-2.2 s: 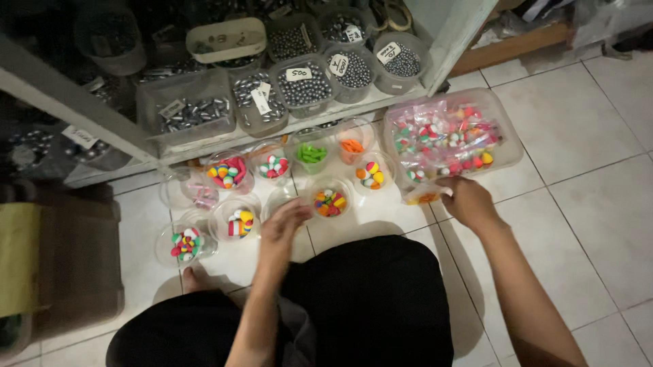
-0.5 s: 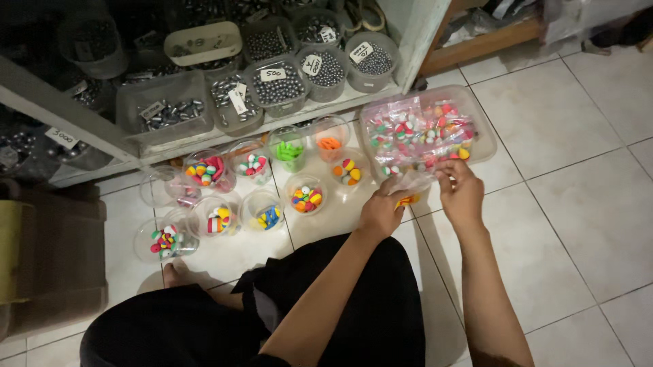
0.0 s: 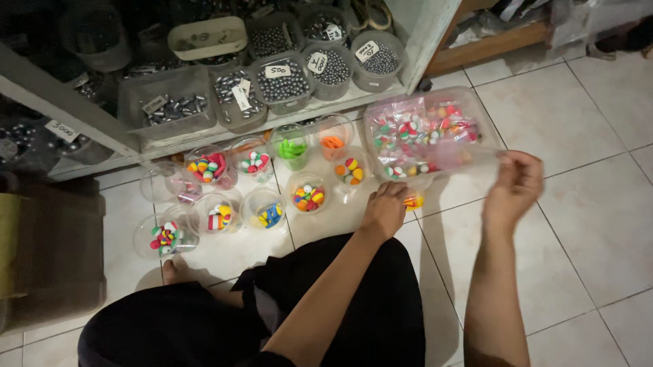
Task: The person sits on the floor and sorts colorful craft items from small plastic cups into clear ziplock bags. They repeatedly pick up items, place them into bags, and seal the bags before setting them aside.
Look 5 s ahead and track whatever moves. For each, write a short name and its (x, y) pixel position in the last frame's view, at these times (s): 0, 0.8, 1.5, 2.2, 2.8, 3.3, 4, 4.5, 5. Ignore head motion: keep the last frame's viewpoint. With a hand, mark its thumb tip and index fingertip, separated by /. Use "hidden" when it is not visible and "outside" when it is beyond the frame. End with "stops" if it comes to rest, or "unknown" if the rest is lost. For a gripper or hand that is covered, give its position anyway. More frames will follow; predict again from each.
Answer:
clear packet with yellow ZIP label: (412, 197) (408, 200) (392, 207) (408, 205) stops
small clear ziplock bag: (474, 155) (376, 177) (323, 186) (320, 208) (213, 214) (219, 226) (209, 222) (218, 226) (221, 227)
left hand: (400, 206)/(409, 191) (383, 197)/(372, 183) (334, 198)/(325, 190) (326, 213)/(315, 202) (218, 227)/(218, 223) (223, 234)/(212, 238) (197, 230)/(175, 209) (233, 236)/(217, 219) (239, 240)/(221, 218)
right hand: (508, 159)/(506, 157) (452, 178)/(455, 167) (380, 189)/(374, 186) (312, 198)/(313, 181) (202, 211)/(212, 194) (224, 229)/(228, 223) (234, 218)/(232, 214) (225, 220)/(223, 217) (218, 246)/(207, 233)

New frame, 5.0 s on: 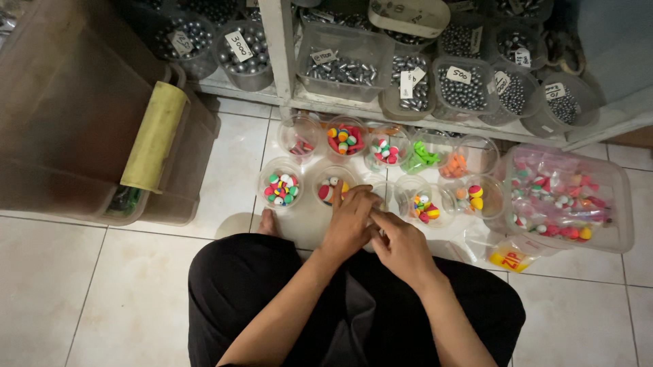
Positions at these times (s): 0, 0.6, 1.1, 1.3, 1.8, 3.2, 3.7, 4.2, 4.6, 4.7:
small clear ziplock bag: (375, 212) (363, 210) (345, 191) (341, 182) (342, 181) (344, 189) (347, 182) (346, 183) (355, 194) (354, 198)
green and white bead: hidden hidden hidden hidden hidden hidden hidden (372, 145) (352, 192) (350, 197)
left hand: (376, 228)/(379, 203) (382, 230)/(373, 179) (363, 197)/(351, 177) (356, 186)/(343, 171) (359, 185)/(345, 168) (357, 198)/(344, 176) (365, 189)/(348, 168) (364, 189)/(347, 168) (365, 207)/(354, 182) (364, 207)/(354, 182)
right hand: (374, 231)/(365, 213) (370, 242)/(352, 209) (392, 146)/(393, 143) (379, 145)/(380, 140) (385, 149)/(390, 148) (364, 179)/(353, 171) (378, 151)/(386, 150) (372, 159)/(377, 145) (362, 205)/(359, 185) (369, 205)/(358, 193)

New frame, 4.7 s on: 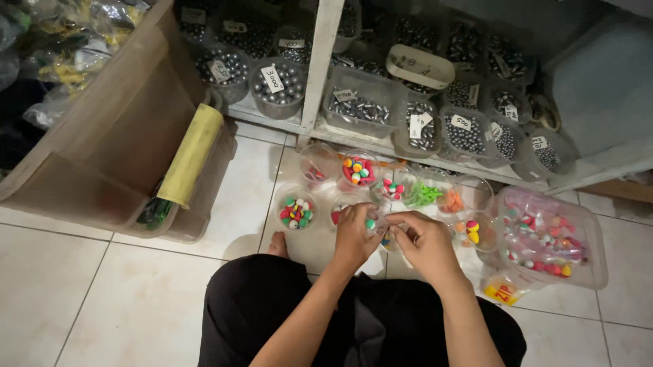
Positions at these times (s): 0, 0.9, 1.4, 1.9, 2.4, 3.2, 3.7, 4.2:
small clear ziplock bag: (374, 224) (372, 212) (372, 210) (369, 218) (373, 214) (383, 225) (388, 252) (387, 268)
white and red bead: hidden hidden (390, 187) (367, 218) (370, 214) hidden hidden hidden
left hand: (382, 233)/(376, 209) (386, 216)/(375, 198) (385, 218)/(374, 199) (384, 226)/(372, 204) (387, 221)/(375, 201) (393, 236)/(384, 210) (401, 273)/(398, 232) (390, 258)/(391, 258)
right hand: (395, 231)/(386, 219) (393, 190)/(395, 189) (398, 198)/(390, 183) (412, 211)/(402, 202) (404, 184)/(404, 184) (386, 229)/(386, 219) (383, 266)/(380, 258) (411, 264)/(402, 259)

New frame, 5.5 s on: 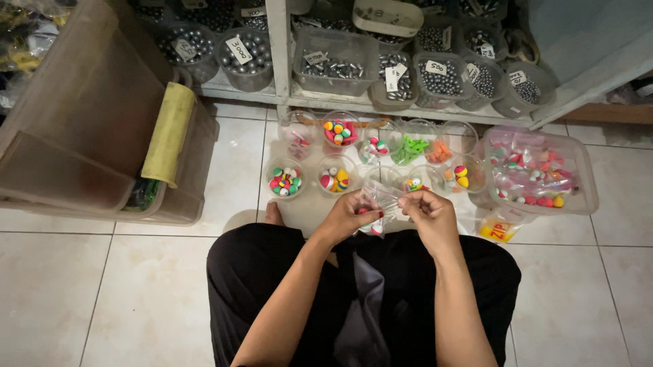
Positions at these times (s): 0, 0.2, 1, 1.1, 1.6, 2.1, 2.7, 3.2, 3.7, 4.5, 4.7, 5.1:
small clear ziplock bag: (381, 206) (377, 205) (374, 211) (374, 211) (374, 209) (381, 208) (398, 206) (410, 193) (565, 165) (542, 171) stops
left hand: (383, 218)/(378, 207) (378, 209)/(375, 199) (379, 206)/(381, 200) (379, 206)/(379, 200) (375, 202)/(376, 198) (374, 196)/(383, 193) (386, 195)/(395, 195) (393, 191)/(403, 186) (387, 183)/(390, 170) (384, 175)/(388, 166) (389, 177)/(391, 168) (374, 188)/(381, 177)
right hand: (400, 201)/(402, 199) (402, 204)/(403, 205) (385, 207)/(386, 205) (385, 207)/(385, 204) (382, 205)/(382, 203) (399, 200)/(400, 198) (418, 194)/(418, 193) (428, 189)/(428, 186) (580, 152)/(577, 150) (566, 166)/(567, 158) (530, 202)/(522, 191) (459, 228)/(462, 225)

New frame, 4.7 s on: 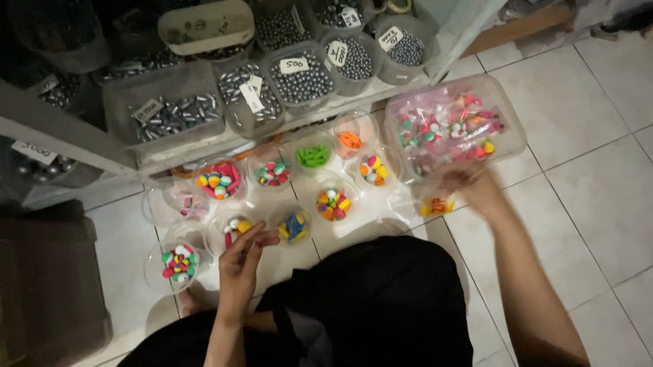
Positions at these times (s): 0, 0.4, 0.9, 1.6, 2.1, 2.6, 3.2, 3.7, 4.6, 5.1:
small clear ziplock bag: (393, 223) (392, 211) (354, 276) (288, 346) (281, 314) (255, 270) (250, 264) (262, 260) (246, 279) (232, 268)
left hand: (259, 242)/(263, 224) (252, 257)/(257, 239) (338, 287)/(337, 274) (294, 354)/(291, 352) (283, 309)/(284, 303) (240, 271)/(231, 266) (271, 275)/(248, 249) (277, 267)/(259, 252) (261, 267)/(241, 262) (254, 258)/(227, 256)
right hand: (439, 185)/(428, 175) (393, 220)/(396, 216) (364, 268)/(360, 267) (289, 350)/(294, 340) (283, 313)/(279, 306) (271, 256)/(267, 252) (265, 259)/(257, 256) (260, 271)/(261, 256) (259, 269)/(244, 267) (284, 201)/(270, 196)

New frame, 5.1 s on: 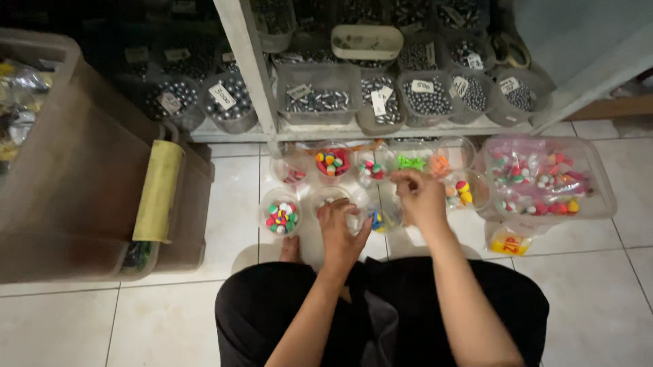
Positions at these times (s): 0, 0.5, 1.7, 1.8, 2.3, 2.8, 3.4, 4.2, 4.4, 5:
small clear ziplock bag: (353, 219) (350, 209) (344, 213) stops
left hand: (369, 219)/(355, 207) (366, 206)/(346, 189) (359, 218)/(344, 207) (357, 221)/(345, 206) (363, 211)/(347, 205) (364, 207)/(345, 203) (363, 206)/(344, 204) (363, 217)/(346, 207) (358, 217)/(346, 207) (363, 208)/(345, 207)
right hand: (400, 183)/(392, 176) (374, 168)/(375, 160) (354, 229)/(347, 230) (354, 226)/(347, 227) (379, 164)/(366, 161) (372, 171)/(372, 165) (374, 175)/(373, 166) (345, 224)/(343, 222) (346, 223)/(344, 223) (369, 166)/(372, 163)

